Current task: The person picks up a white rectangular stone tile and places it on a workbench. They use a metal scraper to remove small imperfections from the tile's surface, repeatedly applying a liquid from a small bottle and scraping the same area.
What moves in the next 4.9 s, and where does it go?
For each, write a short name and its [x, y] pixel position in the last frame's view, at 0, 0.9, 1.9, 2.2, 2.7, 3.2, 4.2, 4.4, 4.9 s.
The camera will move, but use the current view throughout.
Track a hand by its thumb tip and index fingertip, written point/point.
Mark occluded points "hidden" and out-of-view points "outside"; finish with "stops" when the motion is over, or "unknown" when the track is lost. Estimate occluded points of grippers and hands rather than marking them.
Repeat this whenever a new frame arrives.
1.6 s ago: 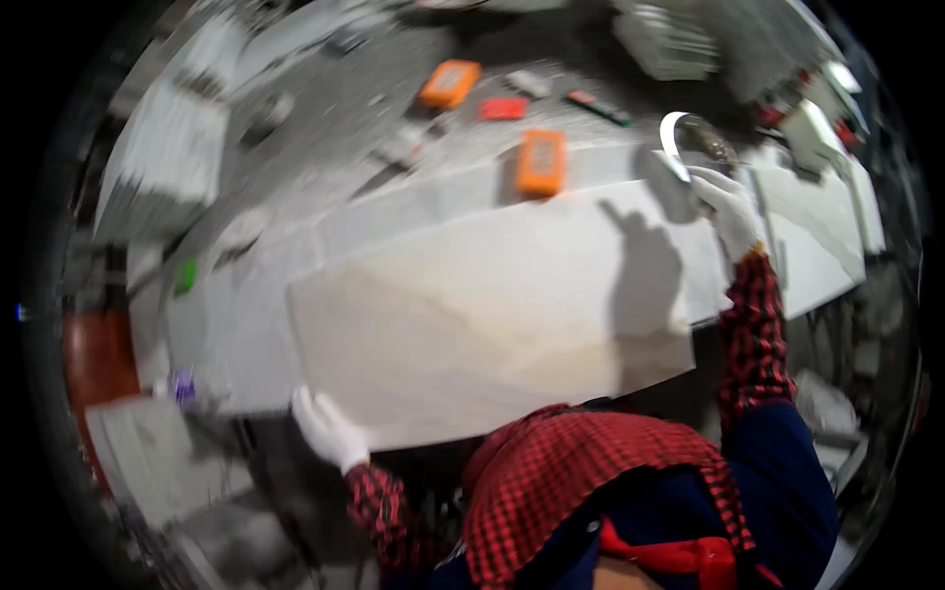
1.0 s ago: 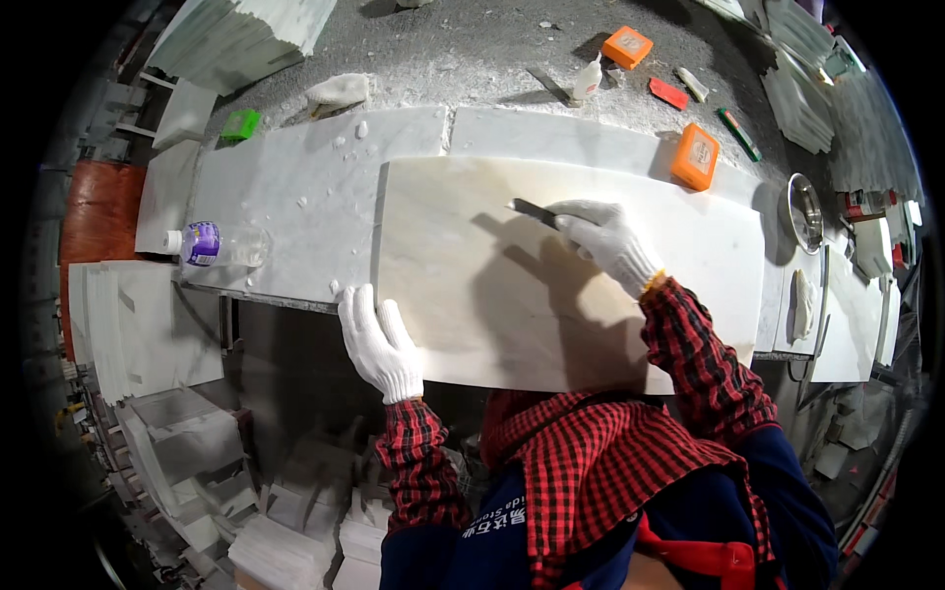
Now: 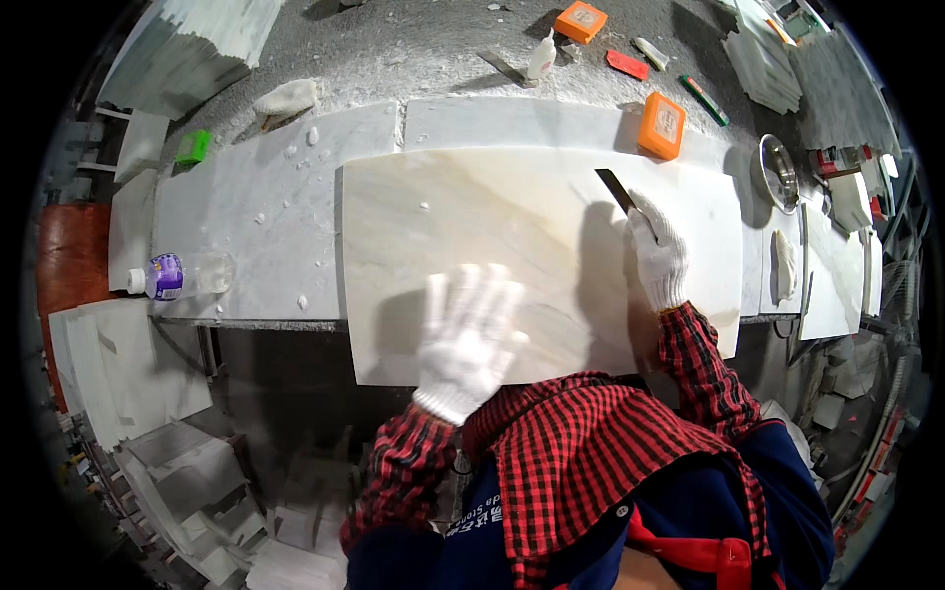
flat metal scraper blade: [616, 190] [608, 190] [604, 197] [526, 212] [508, 207] [455, 219] [762, 180] [754, 180] [742, 166]
left hand: [520, 334]/[512, 283] [429, 237]/[388, 192] [400, 242]/[367, 193] [413, 247]/[380, 192] [423, 247]/[385, 189] [357, 248]/[333, 215] [298, 255]/[281, 238] [294, 257]/[278, 241] [311, 249]/[293, 233]
right hand: [634, 216]/[635, 197] [628, 215]/[629, 193] [627, 222]/[623, 200] [556, 233]/[547, 207] [533, 234]/[528, 204] [492, 243]/[480, 219] [768, 195]/[768, 184] [759, 189]/[757, 179] [750, 189]/[753, 169]

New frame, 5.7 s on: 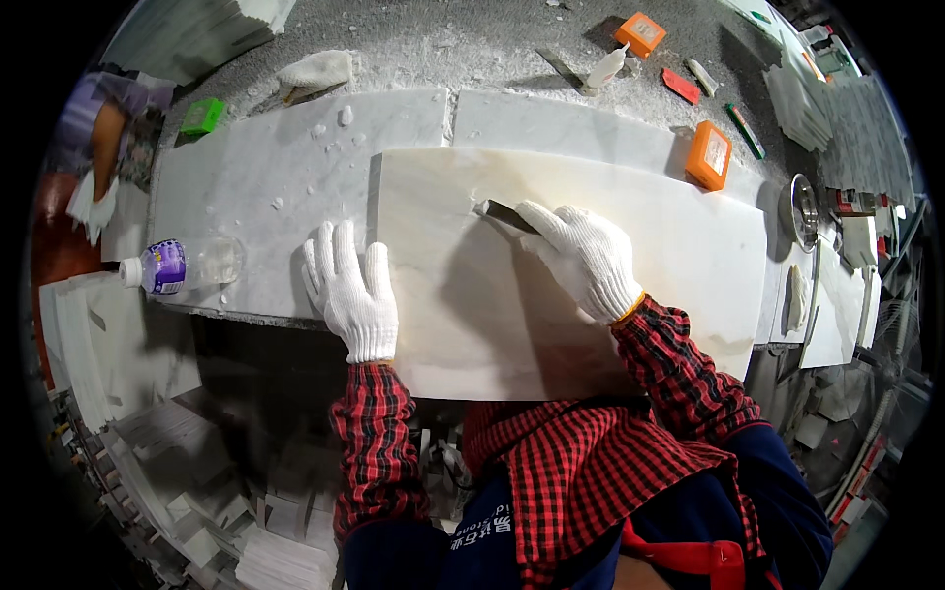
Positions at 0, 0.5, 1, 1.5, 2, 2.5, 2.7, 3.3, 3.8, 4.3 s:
flat metal scraper blade: [508, 217] [507, 206] [494, 193] [499, 192] [481, 199] [488, 207] [496, 222] [614, 205] [617, 217] [617, 215]
right hand: [530, 241]/[527, 210] [528, 233]/[526, 198] [514, 219]/[510, 183] [522, 216]/[519, 184] [516, 223]/[505, 201] [519, 235]/[510, 209] [531, 252]/[531, 239] [636, 240]/[632, 212] stops

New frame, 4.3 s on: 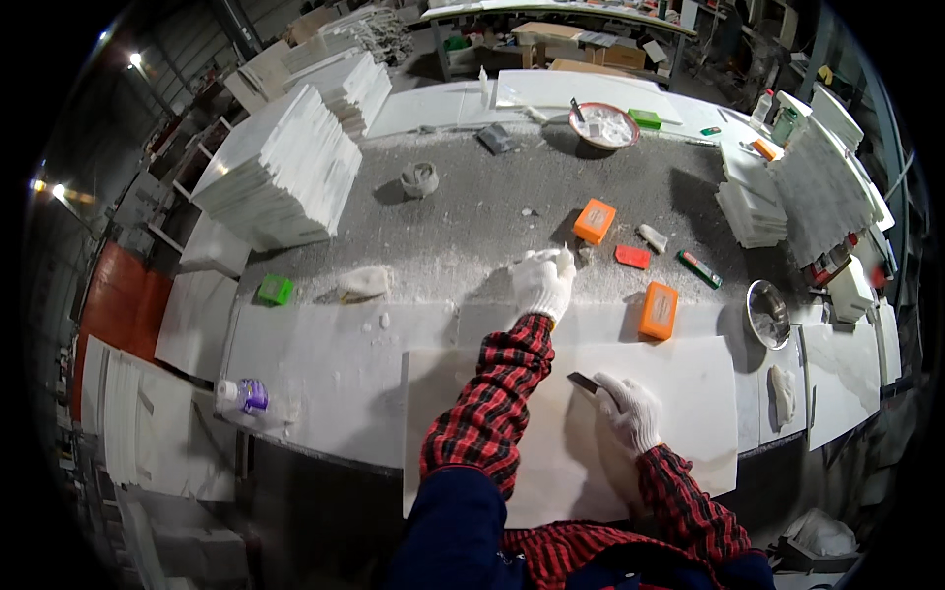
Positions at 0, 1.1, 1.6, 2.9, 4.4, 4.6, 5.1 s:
small white glue bottle: [563, 261] [472, 426] [472, 423] [469, 418] [460, 404] [469, 407] [526, 334]
left hand: [572, 256]/[557, 259] [468, 431]/[460, 438] [468, 426]/[457, 432] [461, 422]/[451, 426] [449, 403]/[444, 417] [450, 396]/[461, 405] [501, 323]/[498, 310]
right hand: [603, 393]/[600, 379] [598, 391]/[596, 373] [598, 391]/[596, 374] [600, 391]/[597, 373] [597, 394]/[593, 375] [604, 389]/[594, 364] [581, 401]/[573, 379]

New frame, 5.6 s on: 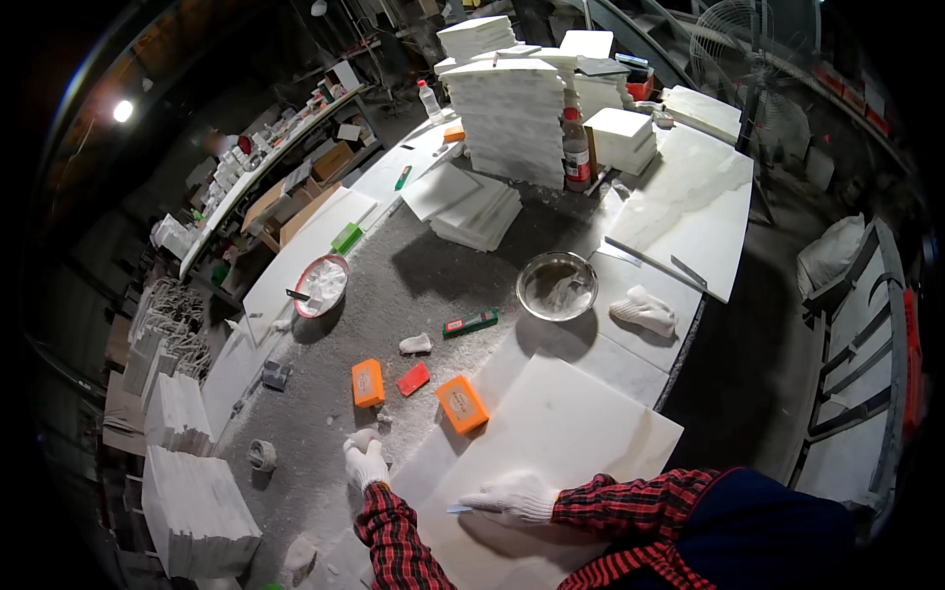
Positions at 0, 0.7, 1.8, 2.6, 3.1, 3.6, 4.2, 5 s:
flat metal scraper blade: [461, 509] [459, 505] [559, 294] [559, 304] [453, 508] [398, 560] [444, 464] [448, 463]
left hand: [374, 440]/[353, 440] [354, 533]/[315, 526] outside outside outside outside [429, 588]/[394, 578] [423, 567]/[386, 555]
right hand: [488, 507]/[458, 499] [480, 501]/[457, 496] [580, 295]/[569, 286] [581, 299]/[568, 291] [471, 494]/[460, 487] [428, 543]/[405, 543] [471, 457]/[458, 446] [478, 459]/[463, 452]

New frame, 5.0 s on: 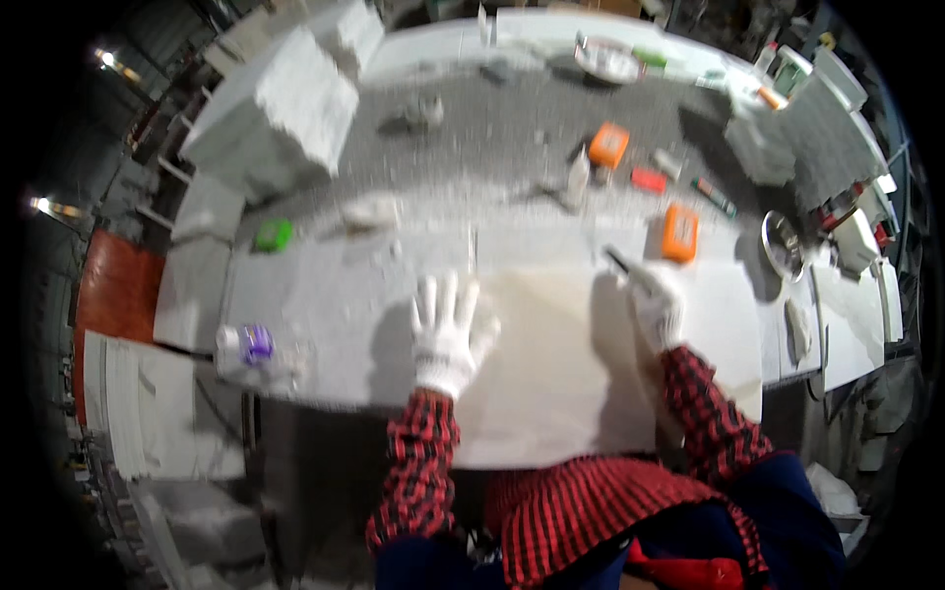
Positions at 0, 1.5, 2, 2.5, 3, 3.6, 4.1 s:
flat metal scraper blade: [617, 261] [614, 259] [591, 299] [597, 327] [597, 327] [600, 310] [595, 281]
left hand: [492, 326]/[471, 284] [351, 336]/[359, 285] [300, 420]/[301, 360] [332, 427]/[349, 331] [287, 471]/[252, 444] [543, 407]/[529, 366] [434, 394]/[434, 402]
right hand: [633, 283]/[629, 266] [631, 274]/[629, 258] [612, 313]/[607, 297] [422, 370]/[434, 363] [449, 500]/[406, 486] [605, 320]/[610, 282] [616, 282]/[620, 257]

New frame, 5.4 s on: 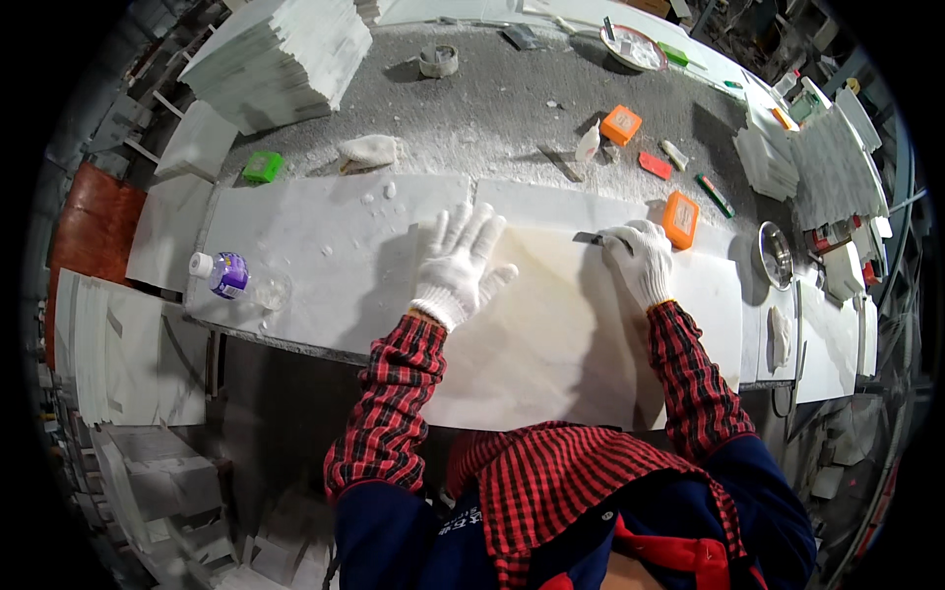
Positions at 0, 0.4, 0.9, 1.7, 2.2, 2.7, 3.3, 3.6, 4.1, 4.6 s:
flat metal scraper blade: [589, 237] [593, 230] [519, 243] [473, 236] [482, 249] [487, 264] [488, 262] [488, 277] [645, 261] [640, 265]
left hand: [510, 268]/[497, 215] [534, 325]/[537, 275] [476, 314]/[468, 274] [445, 285]/[433, 247] unknown
right hand: [610, 243]/[610, 236] [612, 239]/[616, 237] [548, 249]/[550, 250] [509, 248]/[482, 231] [521, 262]/[496, 244] [526, 279]/[497, 253] [523, 269]/[504, 251] [527, 288]/[500, 265] [649, 286]/[655, 264] [642, 288]/[652, 267]

